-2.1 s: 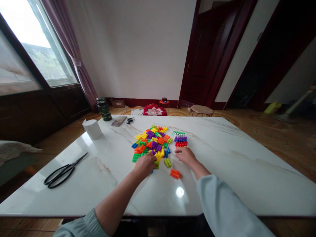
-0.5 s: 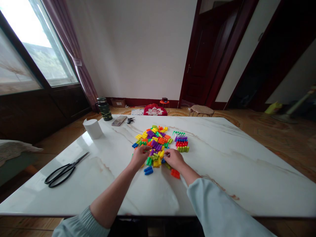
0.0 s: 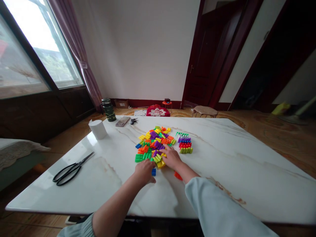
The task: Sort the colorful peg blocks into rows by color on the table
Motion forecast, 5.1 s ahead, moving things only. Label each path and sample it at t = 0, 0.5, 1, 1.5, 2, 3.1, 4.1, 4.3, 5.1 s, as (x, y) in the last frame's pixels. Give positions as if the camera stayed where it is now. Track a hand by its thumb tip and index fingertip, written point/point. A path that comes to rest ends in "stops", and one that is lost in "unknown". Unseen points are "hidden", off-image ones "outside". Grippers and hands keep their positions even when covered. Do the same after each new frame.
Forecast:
blue two-peg block: (154, 172) (153, 174) (154, 170) (153, 162) (159, 150) (157, 147) stops
green peg block: hidden hidden hidden hidden hidden hidden (162, 131) (162, 140) (163, 164)
left hand: (154, 184)/(155, 169) (155, 170)/(154, 164) (155, 175)/(156, 165) (151, 164)/(154, 162) (166, 163)/(162, 148) (159, 172)/(164, 156) (164, 171)/(163, 156) (166, 171)/(160, 153) (159, 165)/(162, 162)
right hand: (164, 157)/(159, 151) (165, 155)/(161, 154) (163, 155)/(160, 149) (165, 149)/(163, 146) (174, 148)/(174, 147) (165, 159)/(166, 155) (162, 132)/(162, 131) (164, 138)/(163, 138) (172, 162)/(171, 161)

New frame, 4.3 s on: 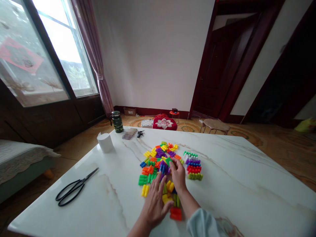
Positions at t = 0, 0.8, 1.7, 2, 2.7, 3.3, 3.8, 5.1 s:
green peg block: (168, 161) (169, 193) hidden hidden hidden hidden hidden hidden
left hand: (172, 202)/(166, 178) (165, 193)/(168, 190) (174, 219)/(169, 192) (176, 214)/(170, 184) (175, 212)/(169, 183) (175, 212)/(169, 183) unknown
right hand: (171, 161)/(170, 159) (179, 193)/(178, 190) (179, 191)/(181, 182) (179, 191)/(179, 183) (177, 193)/(176, 184) (178, 194)/(176, 185) (178, 194)/(176, 186) (169, 180)/(164, 176)

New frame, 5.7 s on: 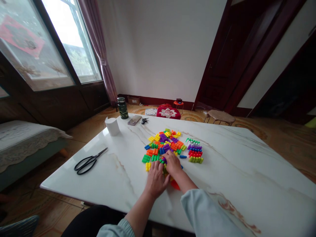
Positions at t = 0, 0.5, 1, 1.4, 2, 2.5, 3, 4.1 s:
orange three-peg block: (175, 185) (175, 185) (175, 185) (176, 183) (182, 174) (176, 160) (171, 158) hidden
left hand: (169, 173)/(166, 168) (170, 174)/(163, 159) (166, 172)/(164, 161) (162, 171)/(165, 161) (160, 171)/(164, 161) (160, 172)/(164, 160) (160, 172)/(163, 159) (162, 173)/(164, 159)
right hand: (166, 160)/(161, 157) (169, 159)/(168, 157) (182, 172)/(182, 172) (176, 184)/(174, 178) (185, 171)/(182, 170) (179, 162)/(177, 160) (172, 162)/(170, 157) (154, 147)/(151, 142)

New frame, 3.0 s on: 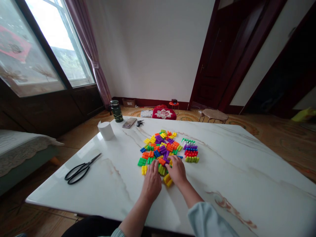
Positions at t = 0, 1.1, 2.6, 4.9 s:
left hand: (157, 175)/(159, 161) (159, 176)/(160, 161) (167, 179)/(168, 174) (168, 186)/(164, 168)
right hand: (168, 163)/(167, 158) (150, 149)/(147, 145) (169, 186)/(164, 178) (181, 181)/(184, 170)

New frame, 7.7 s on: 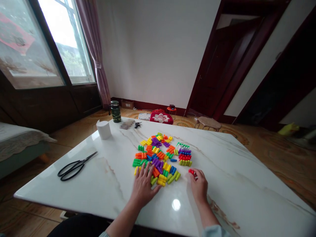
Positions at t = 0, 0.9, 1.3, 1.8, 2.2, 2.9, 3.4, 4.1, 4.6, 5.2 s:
red peg block: (192, 172) (184, 167) (182, 166) hidden hidden hidden (183, 166) stops
orange two-peg block: hidden hidden hidden hidden hidden (161, 148) (172, 171) (186, 180) (184, 181) (182, 180)
right hand: (191, 172)/(190, 170) (185, 167)/(183, 164) (186, 166)/(185, 164) (166, 143)/(165, 137) (161, 142)/(162, 139) (163, 144)/(161, 145) (174, 170)/(175, 165) (189, 179)/(190, 175) (187, 180)/(189, 175) (184, 182)/(183, 178)

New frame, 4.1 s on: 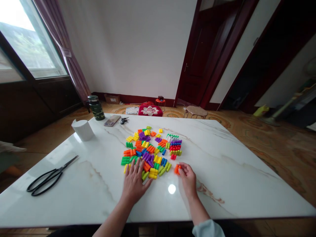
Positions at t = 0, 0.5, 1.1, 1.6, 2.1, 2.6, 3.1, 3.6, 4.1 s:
red peg block: (173, 157) (173, 157) (173, 157) (173, 157) (173, 157) (182, 155) (183, 149) stops
orange two-peg block: (177, 169) (176, 170) (174, 170) (175, 170) (174, 164) (174, 164) (174, 164) (174, 164) (179, 162)
right hand: (180, 168)/(181, 164) (178, 170)/(179, 164) (175, 172)/(174, 168) (179, 171)/(178, 165) (175, 157)/(175, 154) (183, 154)/(183, 153) (183, 149)/(183, 148) (178, 156)/(180, 158) (176, 162)/(177, 162)

